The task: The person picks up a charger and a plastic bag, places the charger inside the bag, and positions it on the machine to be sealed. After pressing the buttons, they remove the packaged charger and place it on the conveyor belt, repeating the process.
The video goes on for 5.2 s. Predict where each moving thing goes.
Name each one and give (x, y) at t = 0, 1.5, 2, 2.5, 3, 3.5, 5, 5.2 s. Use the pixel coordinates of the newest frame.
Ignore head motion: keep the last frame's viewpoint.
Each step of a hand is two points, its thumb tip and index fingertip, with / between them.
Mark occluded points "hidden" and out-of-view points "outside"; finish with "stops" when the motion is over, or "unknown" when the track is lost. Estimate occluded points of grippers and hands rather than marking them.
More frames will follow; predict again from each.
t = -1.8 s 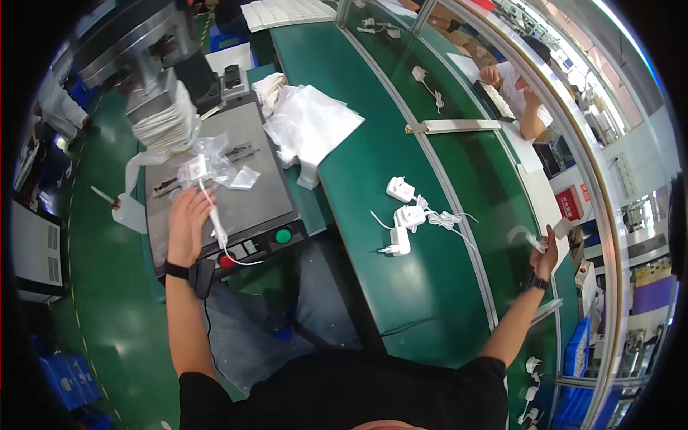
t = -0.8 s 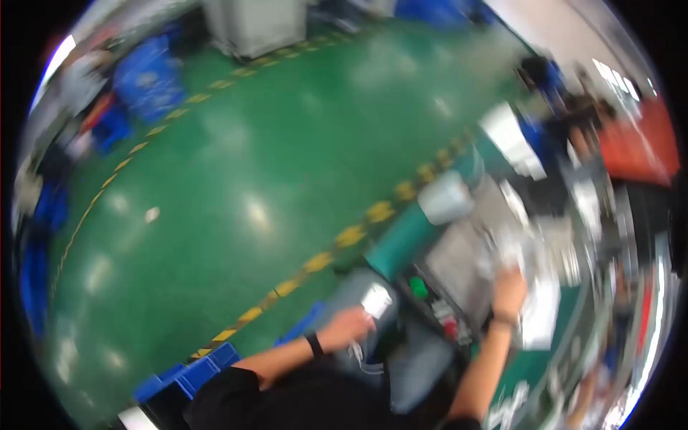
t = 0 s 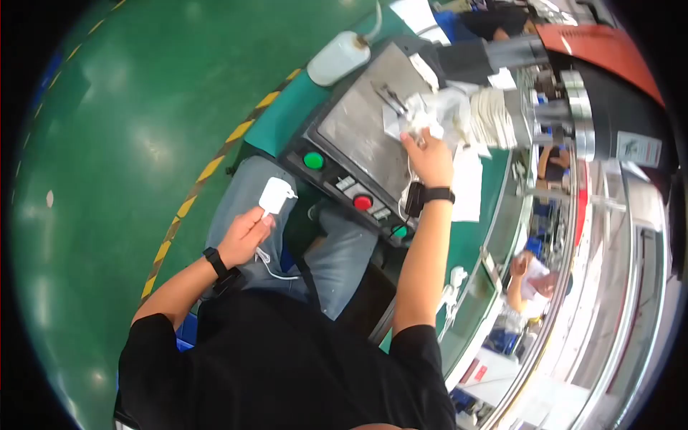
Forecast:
white charger with cable: (275, 195) (472, 224) (417, 419) hidden hidden hidden hidden hidden
white charger with cable: (421, 120) (461, 129) (461, 129) (461, 129) (461, 129) (416, 177) (326, 124) (330, 122)
white charger with cable: (473, 285) (473, 285) (473, 285) (473, 285) (531, 341) (438, 158) (451, 127) (451, 127)
left hand: (272, 226)/(274, 237) (430, 253)/(442, 240) (376, 92)/(373, 99) (343, 151)/(338, 157) (397, 118)/(399, 121) (366, 188)/(361, 203) (297, 142)/(299, 150) (300, 139)/(302, 147)
right hand: (409, 145)/(427, 142) (462, 249)/(491, 214) (414, 417)/(422, 416) (480, 293)/(488, 283) (521, 343)/(523, 321) (435, 167)/(428, 176) (386, 209)/(383, 217) (386, 206)/(383, 214)

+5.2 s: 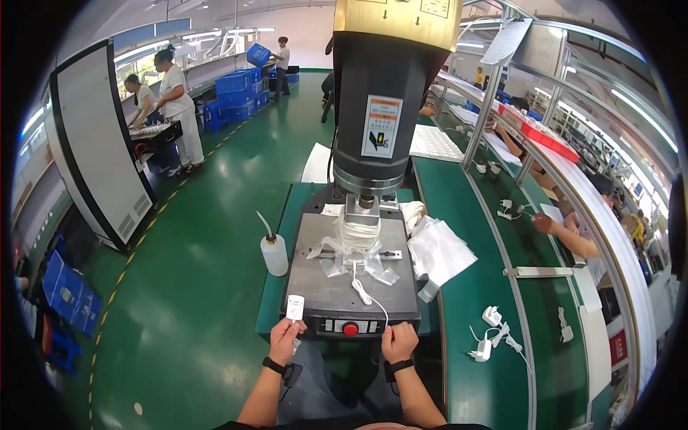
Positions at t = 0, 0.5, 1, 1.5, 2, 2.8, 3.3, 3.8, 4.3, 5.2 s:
white charger with cable: (295, 307) (304, 297) (603, 365) (573, 429) hidden hidden hidden hidden hidden hidden
white charger with cable: (355, 259) (355, 259) (355, 259) (355, 259) (355, 259) (352, 282) (232, 341) (302, 302) (294, 293) outside
white charger with cable: (566, 333) (566, 333) (566, 333) (566, 333) (559, 336) (413, 301) (359, 257) (369, 244) stops
left hand: (296, 325)/(301, 329) (307, 316)/(309, 319) (377, 300)/(374, 296) (346, 274)/(343, 278) (331, 284)/(330, 284) (360, 302)/(364, 298) (249, 351)/(263, 356) (308, 319)/(314, 325) (295, 311)/(301, 318) (369, 326)/(369, 329)
right hand: (389, 328)/(392, 334) (367, 325)/(367, 323) (588, 369)/(606, 344) (564, 428)/(570, 423) (549, 345)/(555, 343) (431, 304)/(429, 310) (361, 270)/(369, 259) (408, 303)/(416, 313) (379, 328)/(389, 330) outside

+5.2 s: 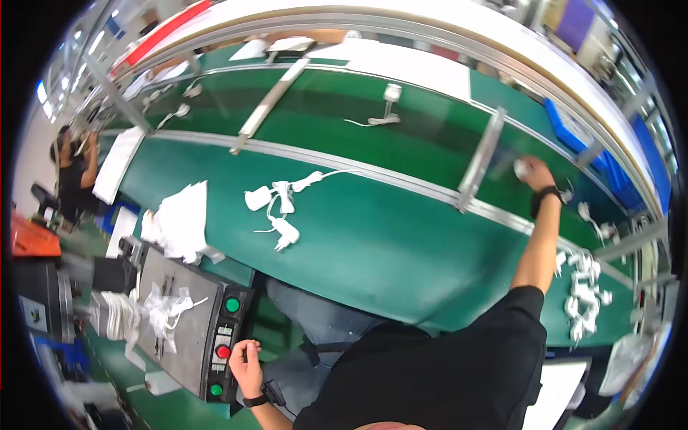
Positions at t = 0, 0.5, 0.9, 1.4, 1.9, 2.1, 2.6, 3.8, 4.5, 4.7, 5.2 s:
white charger with cable: (158, 314) (158, 314) (158, 314) (187, 362) outside (211, 410) (207, 408) hidden hidden hidden hidden
white charger with cable: (392, 94) (398, 103) (387, 110) (179, 340) (173, 347) (159, 344) (159, 344) (159, 344) (183, 371) (222, 429) (215, 422)
white charger with cable: hidden hidden hidden hidden hidden hidden hidden (375, 101) (217, 367) (171, 343) (166, 347)
left hand: (247, 348)/(250, 347) (255, 378)/(257, 378) (192, 369)/(191, 361) (206, 370)/(209, 363) outside/(268, 425) (237, 406)/(239, 397) (230, 404)/(228, 396) (282, 384)/(281, 379) (204, 364)/(211, 359) (253, 410)/(263, 399) (245, 409)/(247, 397)
right hand: (514, 169)/(515, 154) (388, 109)/(390, 97) (400, 107)/(396, 118) (193, 310)/(194, 316) (194, 329)/(183, 315) (197, 300)/(190, 294) (242, 393)/(228, 379) (381, 106)/(385, 103) (242, 326)/(252, 326) (183, 314)/(195, 318) (195, 322)/(191, 309)

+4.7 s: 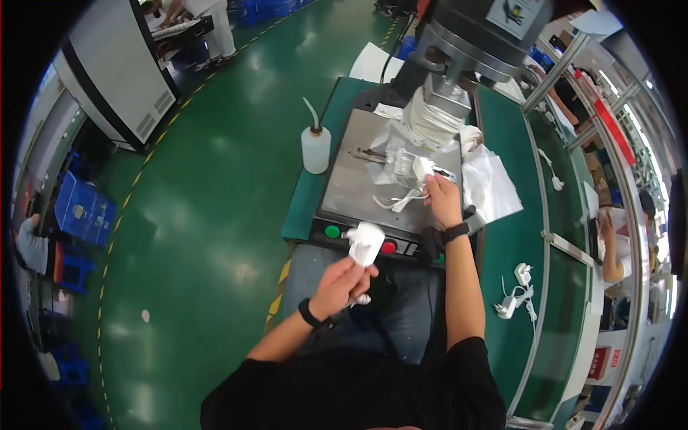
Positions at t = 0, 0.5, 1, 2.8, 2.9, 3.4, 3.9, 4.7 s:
white charger with cable: (365, 243) (324, 212) (332, 211) hidden hidden hidden hidden hidden
white charger with cable: (424, 170) (412, 160) (413, 160) (391, 154) (381, 175) (322, 269) (339, 223) (558, 330)
white charger with cable: (506, 307) (506, 307) (506, 307) (531, 286) (518, 255) (409, 169) (420, 154) (420, 154)
left hand: (358, 265)/(372, 275) (322, 239)/(336, 242) (313, 227)/(323, 224) (376, 159)/(384, 168) (365, 189)/(372, 197) (324, 289)/(331, 296) (336, 240)/(343, 243) (392, 246)/(392, 242)
right hand: (430, 175)/(423, 187) (423, 189)/(428, 181) (403, 259)/(413, 239) (510, 302)/(514, 289) (513, 275)/(507, 265) (408, 179)/(415, 170) (441, 210)/(445, 197) (535, 344)/(552, 311)

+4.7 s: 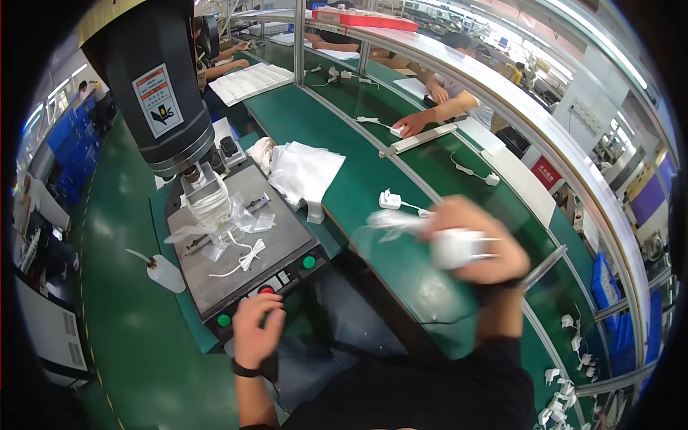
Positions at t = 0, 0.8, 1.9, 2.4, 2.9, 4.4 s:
white charger with cable: (456, 248) (556, 271) (556, 271) (556, 271) (556, 271) hidden
left hand: (274, 307)/(272, 304) (194, 275)/(198, 279) (177, 281)/(182, 284) (182, 278)/(187, 282) (183, 278)/(188, 283) (219, 281)/(217, 286)
right hand: (451, 274)/(434, 238) (363, 325)/(356, 318) (356, 353)/(358, 345) (358, 352)/(361, 343) (359, 350)/(362, 342) (375, 354)/(370, 345)

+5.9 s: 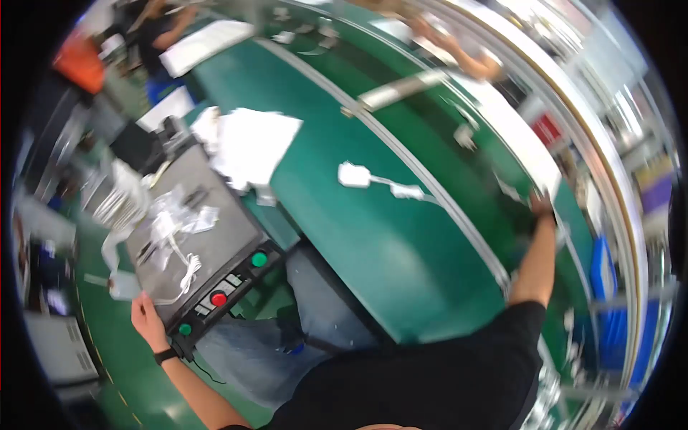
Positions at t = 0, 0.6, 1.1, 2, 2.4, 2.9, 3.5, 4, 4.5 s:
white charger with cable: (163, 226) (167, 249) (224, 353) (180, 338) (280, 321) (571, 308) hidden hidden hidden
white charger with cable: (539, 196) (528, 168) (191, 230) (180, 216) (180, 216) (180, 216) (180, 216) (194, 286) (188, 390)
white charger with cable: (464, 137) (464, 137) (464, 137) (464, 137) (464, 137) (464, 137) (479, 137) (293, 210) (219, 210)
left hand: (144, 292)/(149, 303) (180, 253)/(185, 250) (258, 349)/(266, 345) (208, 329)/(204, 324) (278, 303)/(262, 284) (291, 332)/(290, 324) (174, 276)/(178, 267) (214, 282)/(229, 277) (220, 384)/(229, 372)
right hand: (535, 194)/(544, 193) (523, 178)/(519, 161) (214, 221)/(215, 224) (294, 258)/(299, 270) (261, 325)/(249, 292) (564, 298)/(573, 291) (473, 146)/(481, 135) (292, 227)/(274, 200) (209, 217)/(212, 202)

